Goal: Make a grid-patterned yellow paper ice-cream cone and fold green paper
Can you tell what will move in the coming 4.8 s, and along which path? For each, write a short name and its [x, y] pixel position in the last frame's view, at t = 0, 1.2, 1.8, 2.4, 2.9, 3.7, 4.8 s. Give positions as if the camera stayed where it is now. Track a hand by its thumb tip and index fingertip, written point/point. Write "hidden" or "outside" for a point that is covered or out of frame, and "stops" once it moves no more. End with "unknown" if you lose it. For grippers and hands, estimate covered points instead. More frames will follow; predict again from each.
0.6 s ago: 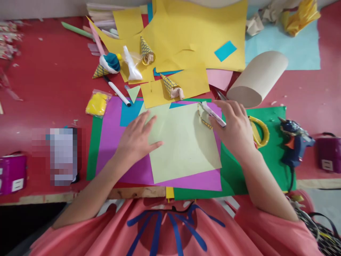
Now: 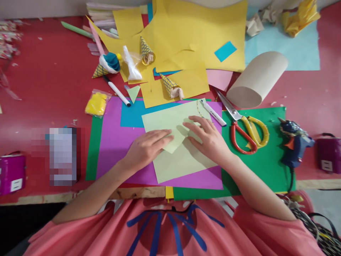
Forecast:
small light green paper piece: [174, 139] [182, 136] [184, 138] stops
left hand: [163, 143]/[174, 138] [173, 153]/[181, 147] [182, 158]/[187, 142] [183, 161]/[187, 140] unknown
right hand: [193, 135]/[184, 126] [188, 142]/[188, 146] [190, 136]/[189, 139] stops

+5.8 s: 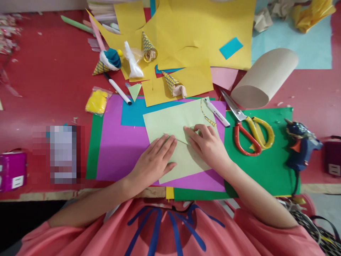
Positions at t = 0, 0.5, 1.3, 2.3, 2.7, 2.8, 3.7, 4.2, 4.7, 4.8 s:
small light green paper piece: [183, 135] [183, 135] [183, 135] [183, 135] [184, 136] [184, 135] [187, 136] [187, 136] [184, 133] [184, 126]
left hand: [175, 160]/[176, 141] [175, 159]/[176, 141] [175, 159]/[176, 140] [177, 158]/[180, 141] [181, 159]/[187, 144] [181, 158]/[187, 142] [173, 154]/[177, 141] [171, 154]/[174, 139] [172, 142]/[175, 132] [173, 132]/[172, 115]
right hand: [192, 139]/[185, 128] [192, 139]/[186, 128] [192, 139]/[186, 128] [192, 139]/[186, 128] [196, 145]/[188, 137] [198, 150]/[188, 142] [208, 161]/[199, 151] [202, 153]/[200, 149] [198, 142]/[197, 144] [201, 137]/[200, 138]

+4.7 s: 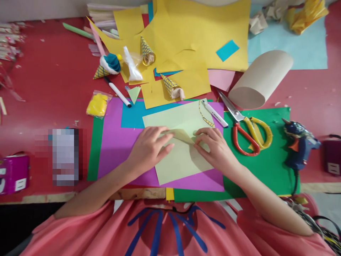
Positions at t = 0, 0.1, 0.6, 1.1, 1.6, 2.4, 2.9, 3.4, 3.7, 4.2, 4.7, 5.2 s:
small light green paper piece: [182, 134] [182, 127] [192, 106] [185, 118] [180, 126] [179, 123] [179, 122] [178, 127] [178, 125] [179, 129] [178, 129] [178, 133]
left hand: [171, 143]/[174, 133] [172, 133]/[170, 116] [177, 139]/[180, 104] [185, 135]/[181, 124] [174, 127]/[174, 120] [178, 131]/[177, 122] [176, 129]/[174, 120] [178, 132]/[177, 120] [176, 129]/[175, 122] [177, 130]/[176, 125] [175, 131]/[173, 120] [176, 130]/[178, 126]
right hand: [196, 143]/[196, 144] [200, 137]/[198, 139] [203, 121]/[204, 121] [190, 122]/[190, 120] [187, 127]/[187, 124] [186, 130]/[185, 124] [189, 128]/[190, 123] [186, 132]/[185, 121] [187, 129]/[186, 119] [186, 131]/[184, 125] [188, 130]/[185, 128] [185, 135]/[182, 126]

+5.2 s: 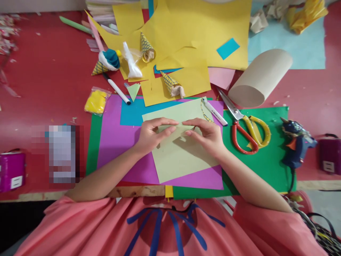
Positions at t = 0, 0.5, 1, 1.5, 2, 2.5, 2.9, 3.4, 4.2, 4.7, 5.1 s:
left hand: [176, 128]/[178, 124] [176, 127]/[177, 124] [176, 127]/[177, 124] [176, 127]/[177, 123] [177, 127]/[178, 125] [178, 129]/[179, 127] [177, 128]/[178, 127] [172, 124]/[173, 124] [172, 122]/[175, 123] [170, 120]/[173, 120] [178, 131]/[178, 131]
right hand: [185, 133]/[181, 124] [186, 130]/[183, 125] [187, 126]/[184, 125] [186, 127]/[185, 129] [185, 127]/[183, 129] [185, 128]/[183, 130] [185, 128]/[183, 130] [188, 124]/[187, 125] [190, 123]/[190, 127] [191, 123]/[191, 127] [185, 130]/[184, 132]

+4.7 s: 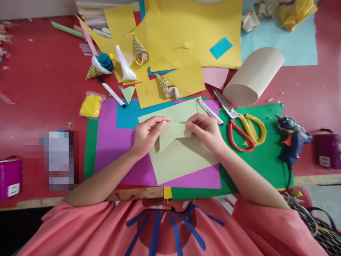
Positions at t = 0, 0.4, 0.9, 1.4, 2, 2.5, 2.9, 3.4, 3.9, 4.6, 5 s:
small light green paper piece: [173, 132] [175, 136] [174, 135] [173, 132] [173, 128] [175, 120] [173, 127] [173, 124] [172, 124] [172, 124] [173, 127]
red and yellow scissors: [238, 122] [238, 122] [238, 122] [238, 122] [238, 122] [238, 122] [238, 122] [238, 122] [237, 122] [262, 136] [255, 145]
left hand: [165, 122]/[168, 121] [173, 133]/[174, 133] [169, 127]/[169, 133] [163, 123]/[161, 132] [163, 122]/[166, 121] [168, 128]/[166, 110] [172, 132]/[175, 120] [172, 131]/[174, 120] [172, 131]/[174, 120] [172, 132]/[173, 121] [172, 136]/[173, 124]
right hand: [185, 124]/[186, 128] [180, 131]/[180, 133] [182, 127]/[183, 130] [187, 121]/[188, 127] [189, 120]/[187, 114] [187, 123]/[187, 119] [184, 126]/[181, 124] [223, 121]/[219, 123] [237, 130]/[244, 113] [256, 150]/[256, 131] [245, 159]/[240, 139]

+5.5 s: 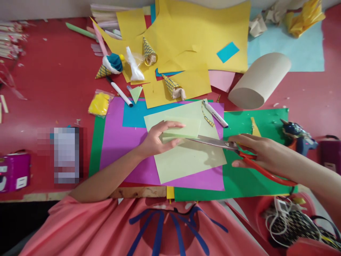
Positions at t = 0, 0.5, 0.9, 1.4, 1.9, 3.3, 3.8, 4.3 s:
red and yellow scissors: [237, 148] [235, 148] [234, 147] [234, 147] [235, 147] [226, 147] [232, 144] [225, 144]
right hand: [231, 161]/[225, 142] [228, 162]/[220, 141] [228, 161]/[221, 140] [228, 160]/[221, 140] [228, 160]/[220, 140] [220, 159]/[213, 140] [225, 156]/[218, 137] [219, 155]/[214, 138]

